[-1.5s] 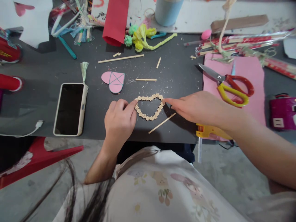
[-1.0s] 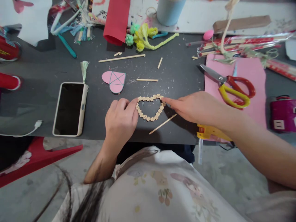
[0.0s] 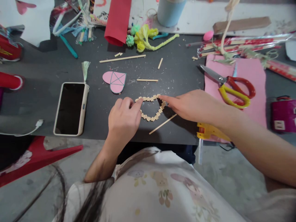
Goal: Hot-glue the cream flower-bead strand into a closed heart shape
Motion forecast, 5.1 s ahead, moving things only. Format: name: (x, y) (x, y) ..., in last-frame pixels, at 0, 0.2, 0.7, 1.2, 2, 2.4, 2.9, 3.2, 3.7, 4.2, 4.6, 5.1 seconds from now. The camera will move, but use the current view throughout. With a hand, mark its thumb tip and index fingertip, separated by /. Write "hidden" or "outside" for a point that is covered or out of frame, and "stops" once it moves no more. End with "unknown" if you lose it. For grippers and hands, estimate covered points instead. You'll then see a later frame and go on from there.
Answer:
left hand: (137, 108)/(141, 99) (138, 109)/(144, 100) (143, 103)/(144, 95) (146, 101)/(144, 96) (146, 99)/(147, 98) stops
right hand: (174, 105)/(159, 96) (174, 105)/(160, 96) (162, 100)/(158, 95) (155, 100)/(153, 96) (154, 100)/(153, 99) (154, 100)/(153, 99) (154, 100)/(154, 99) (154, 101)/(154, 100) stops

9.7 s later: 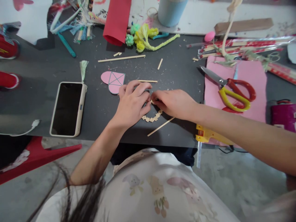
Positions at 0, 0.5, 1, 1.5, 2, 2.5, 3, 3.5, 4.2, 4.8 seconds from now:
small cream bead piece: hidden hidden hidden hidden hidden hidden hidden (146, 101) (135, 94) (105, 84)
left hand: (149, 102)/(148, 103) (148, 101)/(147, 102) (148, 101)/(148, 102) (149, 102)/(149, 103) (148, 102)/(151, 103) (148, 102)/(151, 102) (148, 102)/(150, 102) (144, 100)/(143, 102) (132, 94)/(133, 94) (105, 86)/(106, 85)
right hand: (157, 101)/(155, 100) (156, 101)/(155, 100) (156, 102)/(156, 101) (156, 101)/(156, 101) (156, 101)/(156, 101) (156, 101)/(156, 101) (157, 101)/(156, 99) (156, 100)/(152, 96) (172, 80)/(174, 82) (167, 82)/(166, 85)

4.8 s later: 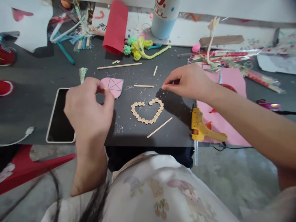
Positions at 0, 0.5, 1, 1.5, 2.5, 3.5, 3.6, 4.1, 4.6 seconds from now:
yellow hot glue gun: (201, 128) (201, 128) (201, 128) (201, 128) (201, 128) (201, 128) (201, 128) (200, 126) (206, 123)
small cream bead piece: (106, 89) (143, 105) (146, 108) (149, 108) hidden (138, 98) hidden hidden hidden
left hand: (106, 91)/(107, 90) (141, 108)/(141, 108) (146, 110)/(148, 109) (147, 110)/(150, 112) (117, 101)/(117, 103) (133, 101)/(134, 99) (151, 108)/(152, 107) (172, 117)/(177, 115) (139, 104)/(141, 102)
right hand: (163, 87)/(162, 89) (150, 106)/(146, 106) (146, 110)/(147, 111) (149, 112)/(151, 112) (169, 89)/(171, 95) (183, 86)/(186, 89) (190, 88)/(190, 89) (204, 136)/(204, 121) (209, 133)/(208, 122)

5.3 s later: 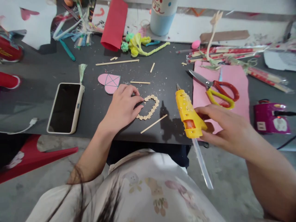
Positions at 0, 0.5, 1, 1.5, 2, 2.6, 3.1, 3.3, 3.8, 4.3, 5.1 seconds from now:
cream flower-bead heart strand: (148, 108) (148, 108) (148, 108) (148, 108) (148, 108) (143, 107) stops
yellow hot glue gun: (190, 116) (183, 117) (175, 120) (174, 120) (173, 112) (168, 102) (165, 100) (165, 100) (165, 100) (165, 100) (185, 101)
left hand: (142, 104)/(143, 102) (137, 102)/(139, 98) (134, 92)/(135, 88) (132, 87)/(132, 77) (137, 102)/(136, 96) (136, 100)/(137, 99) (135, 100)/(137, 100) (135, 100)/(137, 100) (135, 100)/(137, 100) (135, 100)/(137, 101) (130, 94)/(135, 95)
right hand: (195, 129)/(193, 117) (188, 128)/(183, 117) (180, 127)/(175, 117) (178, 127)/(173, 117) (176, 120)/(170, 113) (169, 112)/(167, 113) (165, 106)/(166, 113) (165, 107)/(166, 113) (165, 107)/(168, 115) (165, 108)/(171, 115) (180, 109)/(185, 110)

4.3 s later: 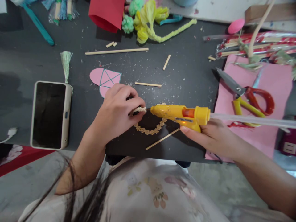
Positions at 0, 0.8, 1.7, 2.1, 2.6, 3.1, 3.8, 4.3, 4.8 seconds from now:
yellow hot glue gun: (181, 115) (210, 120) (200, 107) (200, 117) stops
small cream bead piece: hidden hidden hidden hidden hidden hidden (146, 102) (148, 104) (150, 107)
left hand: (141, 108)/(143, 109) (136, 103)/(141, 103) (142, 104)/(138, 104) (142, 102)/(138, 103) (119, 104)/(119, 109) (109, 116)/(113, 115) (134, 112)/(137, 110) (136, 112)/(138, 109) (140, 111)/(142, 107)
right hand: (182, 126)/(186, 133) (201, 128)/(205, 129) (203, 126)/(212, 102) (171, 112)/(170, 108) (145, 102)/(144, 106) (145, 103)/(149, 106) (148, 99)/(150, 102) (144, 102)/(149, 104) (152, 105)/(154, 109)

